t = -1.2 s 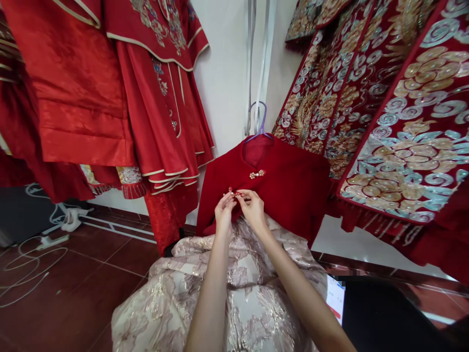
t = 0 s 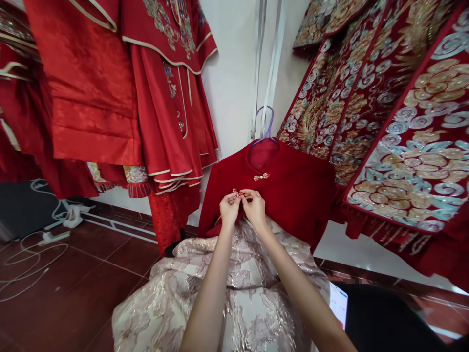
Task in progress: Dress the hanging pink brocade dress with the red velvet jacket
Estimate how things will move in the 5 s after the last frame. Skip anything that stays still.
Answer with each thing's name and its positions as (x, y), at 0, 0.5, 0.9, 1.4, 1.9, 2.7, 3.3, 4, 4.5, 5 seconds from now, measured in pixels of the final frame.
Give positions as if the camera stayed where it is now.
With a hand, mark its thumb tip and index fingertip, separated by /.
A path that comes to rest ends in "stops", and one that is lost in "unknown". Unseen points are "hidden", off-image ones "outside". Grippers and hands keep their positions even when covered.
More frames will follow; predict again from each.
left hand: (240, 197)/(238, 193) (241, 198)/(239, 195) (245, 209)/(245, 204) (270, 211)/(267, 204) (310, 270)/(304, 264) (256, 209)/(258, 215) (235, 220)/(241, 218) (245, 230)/(246, 226) (248, 228)/(246, 225) (247, 226)/(247, 225)

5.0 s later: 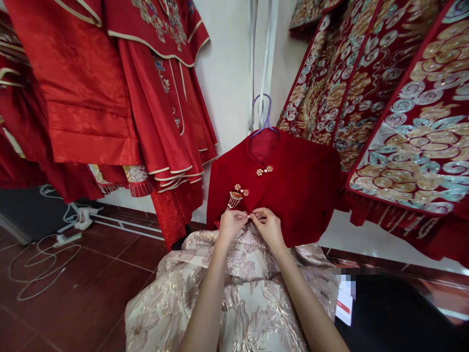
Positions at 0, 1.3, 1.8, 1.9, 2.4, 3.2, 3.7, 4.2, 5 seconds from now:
left hand: (249, 219)/(249, 217) (252, 219)/(247, 218) (252, 218)/(248, 219) (253, 218)/(248, 216) (243, 191)/(244, 191) (242, 187)/(246, 188) (263, 175)/(264, 174) (268, 173)/(269, 171) (255, 168)/(253, 158)
right hand: (252, 214)/(253, 214) (259, 219)/(256, 217) (259, 219)/(257, 217) (259, 218)/(258, 218) (268, 212)/(271, 223) (273, 213)/(276, 222) (275, 213)/(278, 223) (278, 213)/(281, 222) (247, 162)/(261, 154)

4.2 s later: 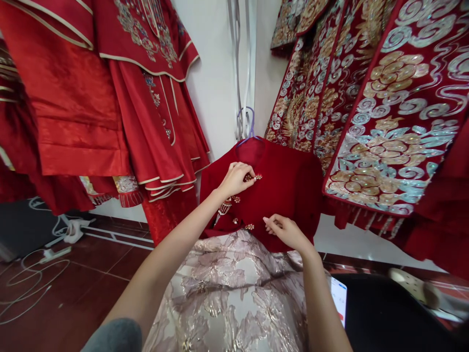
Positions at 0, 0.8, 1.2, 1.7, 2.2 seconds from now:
red velvet jacket: (262, 193) (262, 189) (258, 170) (261, 165) (319, 223)
pink brocade dress: (233, 290) (233, 290) (233, 290) (233, 290) (240, 270)
left hand: (255, 180)/(255, 179) (243, 176)/(241, 166) (248, 183)/(232, 172) (232, 165)/(220, 163) (224, 164)/(217, 165)
right hand: (265, 219)/(269, 229) (234, 171)/(248, 162) (273, 174)/(286, 162) (289, 150)/(301, 155) (298, 144)/(305, 171)

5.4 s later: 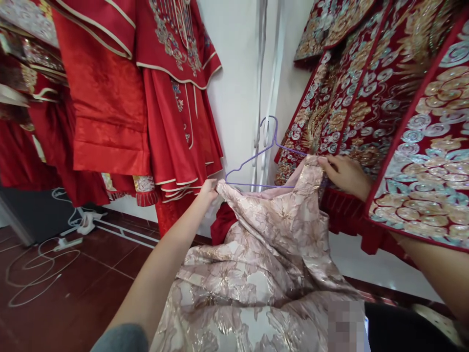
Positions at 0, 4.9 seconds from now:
red velvet jacket: (224, 224) (268, 193)

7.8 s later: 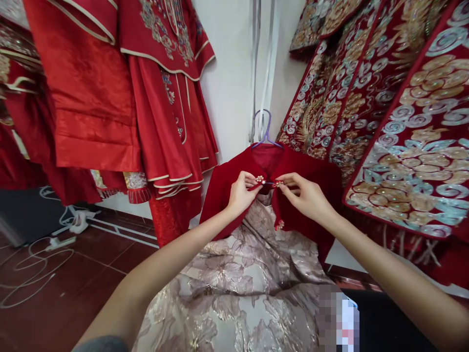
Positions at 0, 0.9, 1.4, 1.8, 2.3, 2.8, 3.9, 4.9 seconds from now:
red velvet jacket: (273, 176) (275, 199) (273, 197) (274, 199) (274, 199) (274, 197) (275, 198) (274, 201)
left hand: (261, 186)/(254, 178) (267, 187)/(266, 182) (271, 184)/(267, 181) (268, 183)/(269, 183) (272, 184)/(272, 186) (257, 189)/(259, 187) (330, 268)/(330, 255) (238, 201)/(252, 199)
right hand: (281, 187)/(278, 182) (274, 182)/(269, 178) (271, 181)/(272, 173) (272, 183)/(275, 169) (272, 183)/(273, 170) (272, 216)/(277, 204) (347, 224)/(343, 217) (284, 226)/(281, 222)

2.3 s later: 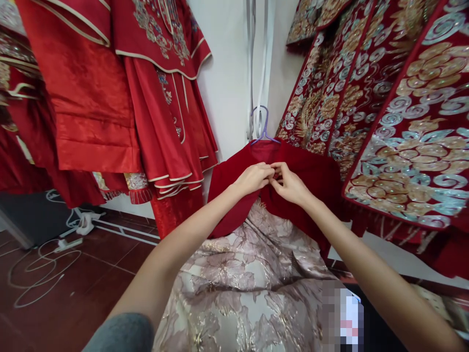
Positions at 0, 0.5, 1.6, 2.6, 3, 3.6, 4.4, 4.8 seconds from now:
left hand: (270, 181)/(271, 183) (256, 186)/(258, 185) (330, 262)/(329, 250) (237, 199)/(251, 197) (247, 200)/(249, 205) (256, 205)/(238, 193) (245, 202)/(239, 194) (242, 201)/(237, 194)
right hand: (271, 180)/(271, 167) (272, 213)/(276, 201) (344, 218)/(340, 212) (282, 222)/(279, 218) (260, 216)/(259, 201) (264, 209)/(260, 212) (255, 213)/(254, 206) (246, 201)/(244, 196)

